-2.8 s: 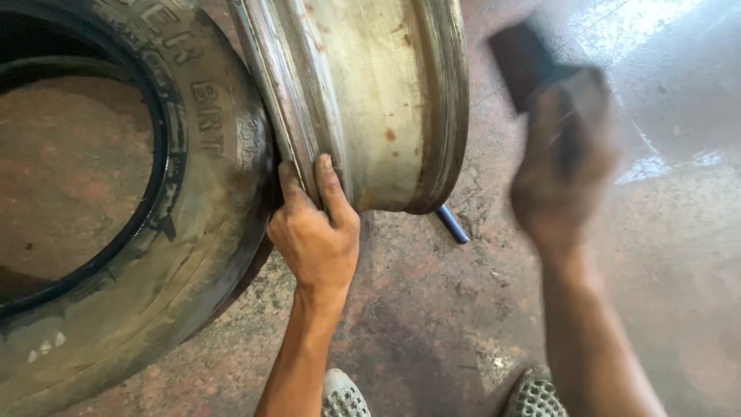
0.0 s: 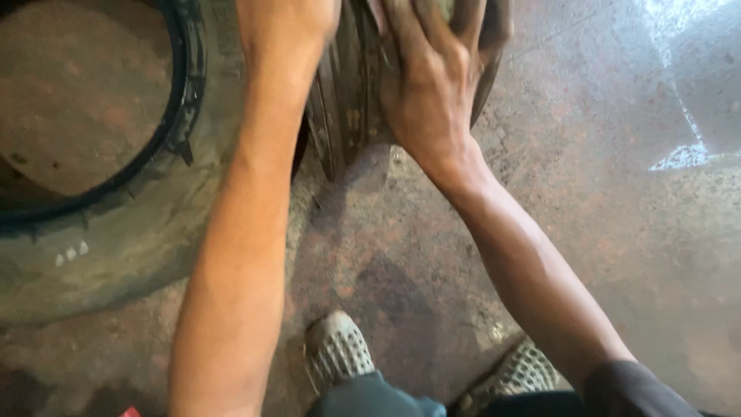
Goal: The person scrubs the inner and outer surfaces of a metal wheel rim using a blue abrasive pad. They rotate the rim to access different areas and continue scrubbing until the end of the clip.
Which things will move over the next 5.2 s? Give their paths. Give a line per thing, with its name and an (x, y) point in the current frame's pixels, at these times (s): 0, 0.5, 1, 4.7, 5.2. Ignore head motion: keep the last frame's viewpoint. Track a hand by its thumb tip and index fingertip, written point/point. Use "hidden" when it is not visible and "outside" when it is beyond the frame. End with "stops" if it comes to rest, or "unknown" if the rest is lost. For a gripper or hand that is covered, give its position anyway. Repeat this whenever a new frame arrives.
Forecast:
metal wheel rim: hidden hidden (381, 58) (411, 78) (426, 83)
abrasive pad: (379, 14) (382, 78) hidden hidden hidden
right hand: (404, 53)/(389, 5) (402, 75)/(389, 37) unknown

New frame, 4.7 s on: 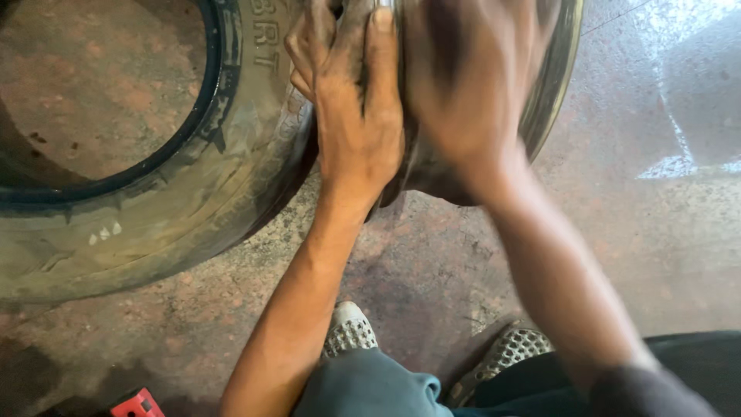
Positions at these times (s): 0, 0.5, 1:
metal wheel rim: (440, 81) (453, 87) (462, 73)
left hand: (389, 28)/outside outside outside

